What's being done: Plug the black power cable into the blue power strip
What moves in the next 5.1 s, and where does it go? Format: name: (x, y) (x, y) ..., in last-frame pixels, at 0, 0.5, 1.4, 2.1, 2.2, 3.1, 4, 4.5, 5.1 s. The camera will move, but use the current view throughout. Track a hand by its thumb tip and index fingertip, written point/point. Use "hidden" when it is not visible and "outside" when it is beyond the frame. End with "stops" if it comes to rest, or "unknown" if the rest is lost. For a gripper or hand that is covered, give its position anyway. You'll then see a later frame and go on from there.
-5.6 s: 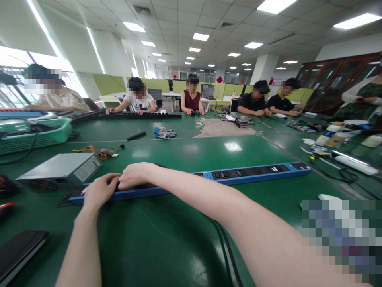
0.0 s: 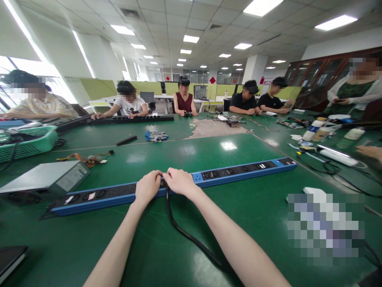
black power cable: (181, 231) (180, 232) (209, 229) (212, 226) (212, 226) (212, 228) (211, 227) (226, 215) (249, 220)
left hand: (160, 176)/(164, 176) (160, 176)/(163, 176) (165, 174)/(170, 172) (184, 178)/(188, 173) (184, 178)/(187, 173) (184, 179)/(188, 173) (192, 171)/(194, 173) stops
right hand: (167, 174)/(169, 176) (165, 179)/(166, 176) (200, 171)/(202, 171) (198, 171)/(200, 169) (199, 170)/(200, 169) (201, 171)/(201, 169) (200, 173)/(199, 170) (215, 153)/(215, 154) (230, 167)/(231, 167)

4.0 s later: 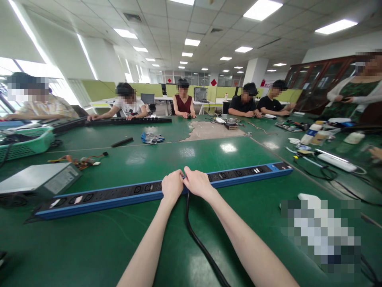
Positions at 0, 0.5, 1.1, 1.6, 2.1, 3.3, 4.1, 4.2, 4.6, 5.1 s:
black power cable: (194, 236) (206, 224) (234, 229) (233, 228) (232, 226) (251, 220) (301, 179) (279, 193) (244, 212) (245, 212)
left hand: (180, 175)/(183, 177) (180, 175)/(182, 178) (180, 175)/(183, 177) (183, 175)/(187, 175) (215, 183)/(216, 172) (216, 183)/(218, 171) (216, 184)/(217, 172) (216, 184)/(217, 173) (215, 184)/(217, 173) (215, 184)/(215, 169)
right hand: (187, 178)/(187, 175) (201, 158)/(202, 159) (219, 172)/(220, 172) (215, 173)/(215, 172) (214, 173)/(216, 172) (239, 169)/(234, 169) (254, 133)/(253, 138) (242, 141)/(245, 148) (232, 163)/(237, 168) (230, 165)/(234, 167)

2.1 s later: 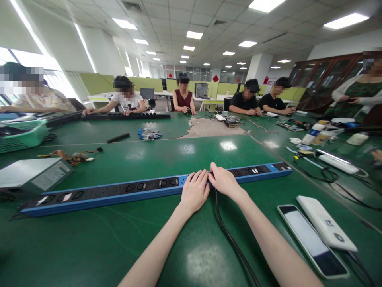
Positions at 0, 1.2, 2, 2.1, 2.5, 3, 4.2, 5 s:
black power cable: (226, 231) (245, 225) (303, 185) (277, 198) (239, 215) (240, 216) (234, 211) (237, 205)
right hand: (210, 173)/(212, 172) (236, 170)/(231, 169) (253, 132)/(251, 137) (239, 140)/(243, 148) (229, 163)/(234, 169) (226, 166)/(231, 167) (226, 164)/(230, 164) (239, 150)/(241, 150)

